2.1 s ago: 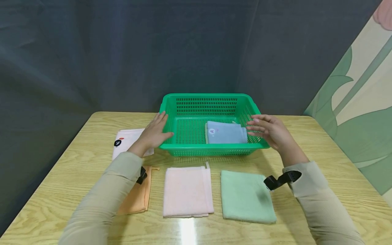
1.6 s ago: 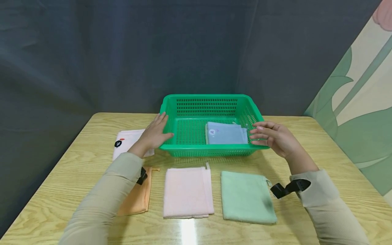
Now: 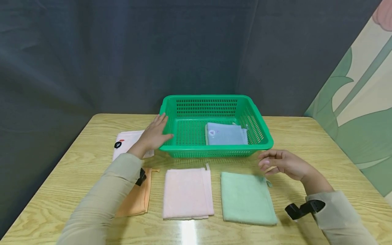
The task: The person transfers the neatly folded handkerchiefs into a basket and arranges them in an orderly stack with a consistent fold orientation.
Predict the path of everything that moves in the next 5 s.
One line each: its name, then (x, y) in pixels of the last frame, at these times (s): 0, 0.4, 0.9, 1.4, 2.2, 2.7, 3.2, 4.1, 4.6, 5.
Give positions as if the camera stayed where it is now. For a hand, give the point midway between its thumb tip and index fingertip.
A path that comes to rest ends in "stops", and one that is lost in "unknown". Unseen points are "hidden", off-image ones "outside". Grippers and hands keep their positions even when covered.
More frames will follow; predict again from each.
light green folded handkerchief: (247, 198) (247, 198) (247, 198) (247, 198) (247, 199) (247, 200) (248, 200) (246, 192) (244, 178) (244, 174)
right hand: (266, 161) (265, 168) (266, 169) (261, 177) (260, 181) (262, 178) (261, 176) (263, 170) (264, 163) (266, 159)

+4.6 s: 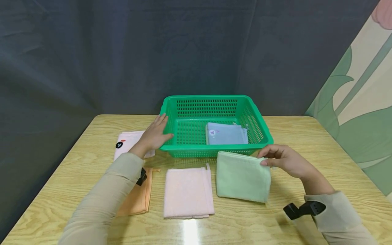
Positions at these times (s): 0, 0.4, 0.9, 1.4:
light green folded handkerchief: (243, 177) (243, 172) (242, 165) (241, 158)
right hand: (264, 162) (265, 158) (266, 152) (266, 143)

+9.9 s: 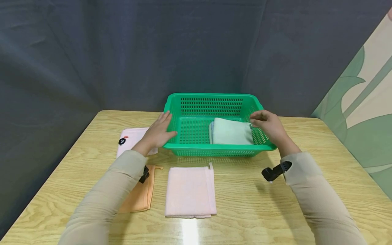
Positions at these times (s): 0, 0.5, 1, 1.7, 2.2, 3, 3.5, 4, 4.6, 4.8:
right hand: (255, 118) (262, 120) (264, 125) unknown

